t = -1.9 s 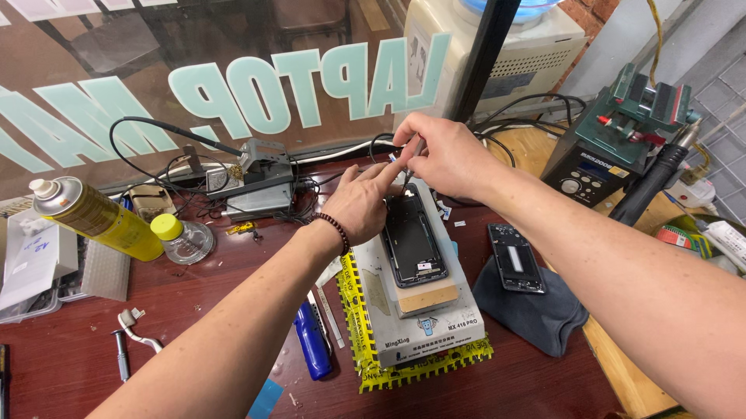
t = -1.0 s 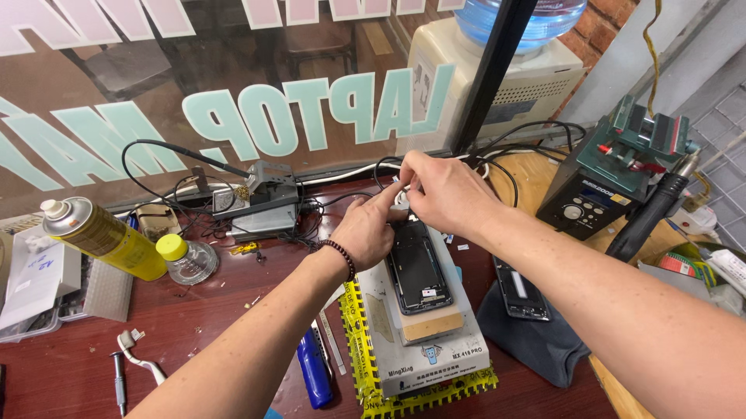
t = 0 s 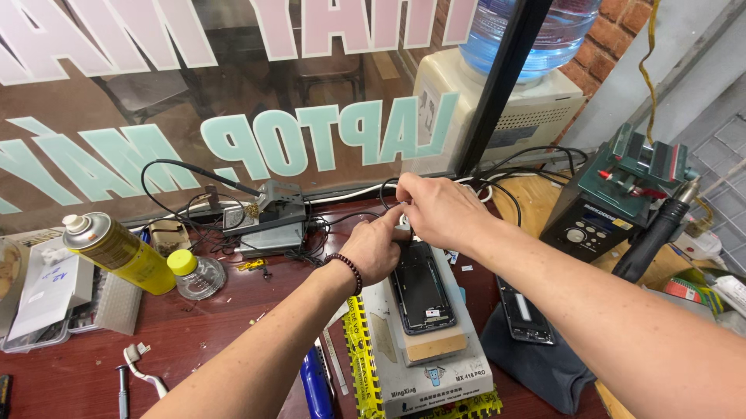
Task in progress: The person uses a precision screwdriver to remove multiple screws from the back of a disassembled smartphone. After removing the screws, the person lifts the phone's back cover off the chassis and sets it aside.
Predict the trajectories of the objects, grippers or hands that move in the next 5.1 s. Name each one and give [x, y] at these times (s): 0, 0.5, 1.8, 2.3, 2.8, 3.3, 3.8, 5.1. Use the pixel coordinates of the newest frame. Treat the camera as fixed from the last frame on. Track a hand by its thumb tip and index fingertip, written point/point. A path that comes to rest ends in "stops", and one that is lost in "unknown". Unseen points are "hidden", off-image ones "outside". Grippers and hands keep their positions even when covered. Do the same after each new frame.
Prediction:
silver precision screwdriver with red cap: [407, 206] [422, 203] [462, 200] [435, 198] [436, 198] [435, 188] [428, 199] [423, 198]
left hand: [388, 246]/[406, 210] [346, 240]/[351, 229] [363, 236]/[363, 231] [371, 212]/[377, 207] [374, 214]/[379, 209] [400, 220]/[416, 198] [400, 238]/[421, 194] [366, 286]/[367, 279]
right hand: [406, 205]/[407, 195] [416, 205]/[415, 188] [460, 192]/[463, 172] [434, 187]/[436, 168] [434, 190]/[437, 172] [435, 185]/[429, 165] [425, 192]/[420, 179] [423, 197]/[415, 176]

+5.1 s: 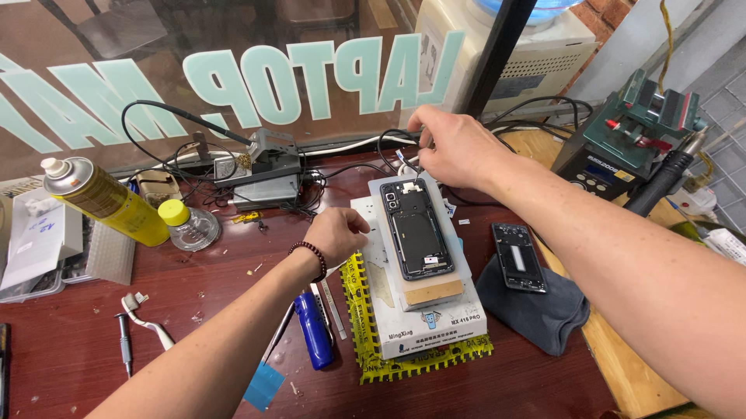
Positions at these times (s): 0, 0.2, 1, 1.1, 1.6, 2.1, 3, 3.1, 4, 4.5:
silver precision screwdriver with red cap: [422, 151] [424, 149] [439, 154] [449, 155] [469, 170] [465, 170] [480, 167] [475, 166] [447, 162] [454, 133]
left hand: [362, 242]/[363, 235] [373, 256]/[373, 249] [377, 253]/[375, 252] [375, 250]/[372, 249] [361, 247]/[362, 245] [368, 237]/[366, 233] [366, 217]/[365, 220] [364, 208]/[360, 201] [383, 182]/[385, 174] [401, 158]/[400, 149]
right hand: [422, 150]/[414, 127] [414, 150]/[420, 125] [433, 146]/[432, 122] [444, 149]/[445, 127] [466, 161]/[464, 140] [463, 161]/[464, 144] [481, 155]/[484, 137] [475, 155]/[478, 136] [450, 150]/[451, 130] [455, 120]/[461, 110]

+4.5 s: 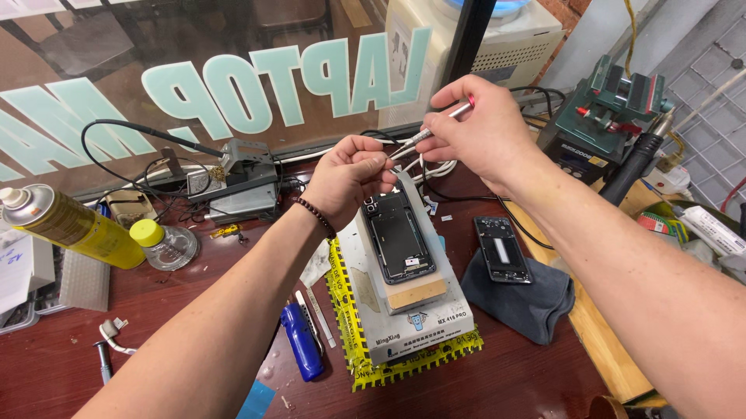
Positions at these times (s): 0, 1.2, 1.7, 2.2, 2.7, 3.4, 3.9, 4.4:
silver precision screwdriver with red cap: [429, 130] [413, 152] [415, 151] [412, 154] stops
left hand: [379, 159]/[378, 149] [380, 194]/[403, 164] [374, 193]/[402, 163] [372, 180]/[386, 151] [338, 195]/[342, 185] [393, 237]/[353, 181] stops
right hand: [429, 117]/[434, 106] [410, 152]/[402, 138] [409, 150]/[407, 139] [405, 155]/[416, 137] [397, 157]/[401, 140] [403, 146]/[398, 135] [405, 151]/[408, 134] [401, 145]/[410, 136]

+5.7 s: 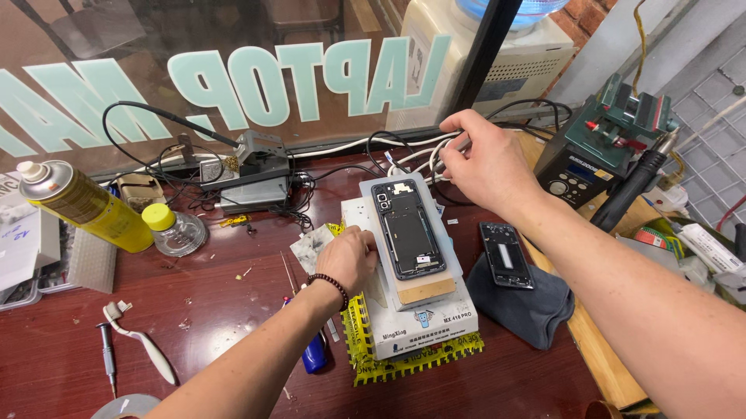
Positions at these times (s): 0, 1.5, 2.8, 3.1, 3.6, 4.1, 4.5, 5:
silver precision screwdriver with red cap: [449, 155] [435, 182] [432, 170] stops
left hand: [370, 254]/[373, 251] [374, 204]/[378, 200] [387, 213]/[420, 178] [388, 213]/[420, 177] [394, 217]/[408, 199] [432, 242]/[420, 223] stops
right hand: [445, 151]/[445, 133] [435, 178]/[434, 147] [429, 166]/[418, 150] [428, 167]/[420, 151] [427, 171]/[427, 160] [434, 169]/[432, 156] [430, 167]/[432, 155] [429, 164]/[432, 149]

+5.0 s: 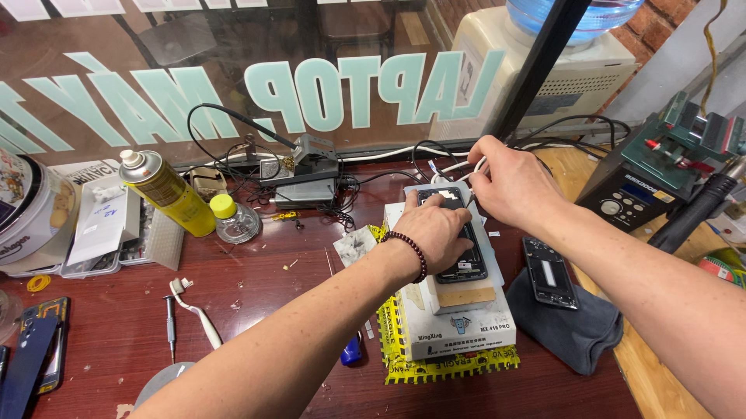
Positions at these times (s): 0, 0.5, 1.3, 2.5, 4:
silver precision screwdriver with red cap: [478, 183] [479, 183] [477, 181] [490, 184] [510, 190]
left hand: [467, 249]/[462, 230] [467, 247]/[462, 228] [466, 248]/[462, 229] [403, 253]/[403, 250] [402, 253]/[403, 253]
right hand: [473, 175]/[477, 161] [471, 179]/[479, 159] [469, 179]/[472, 156] [489, 181]/[490, 165] [503, 189]/[508, 177]

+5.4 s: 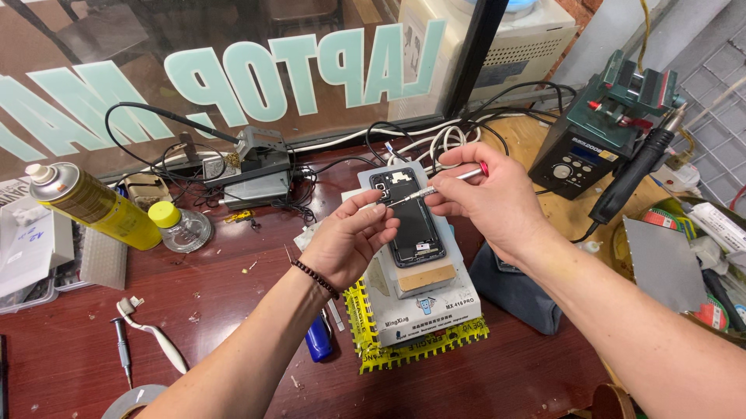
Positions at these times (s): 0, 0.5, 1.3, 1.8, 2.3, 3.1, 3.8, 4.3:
silver precision screwdriver with red cap: [436, 187] [438, 191] [438, 181] [443, 189] [430, 190] [425, 203] stops
left hand: [377, 208]/[378, 194] [381, 211]/[382, 198] [398, 220]/[406, 188] [398, 244]/[423, 182] [391, 253]/[415, 193] [409, 267]/[402, 231] [407, 279]/[408, 229] [404, 276]/[407, 227]
right hand: [439, 177]/[441, 162] [438, 184]/[441, 170] [432, 178]/[432, 160] [436, 192]/[431, 169] [424, 193]/[415, 175] [412, 202]/[411, 188] [420, 198]/[415, 182] [423, 202]/[415, 182]

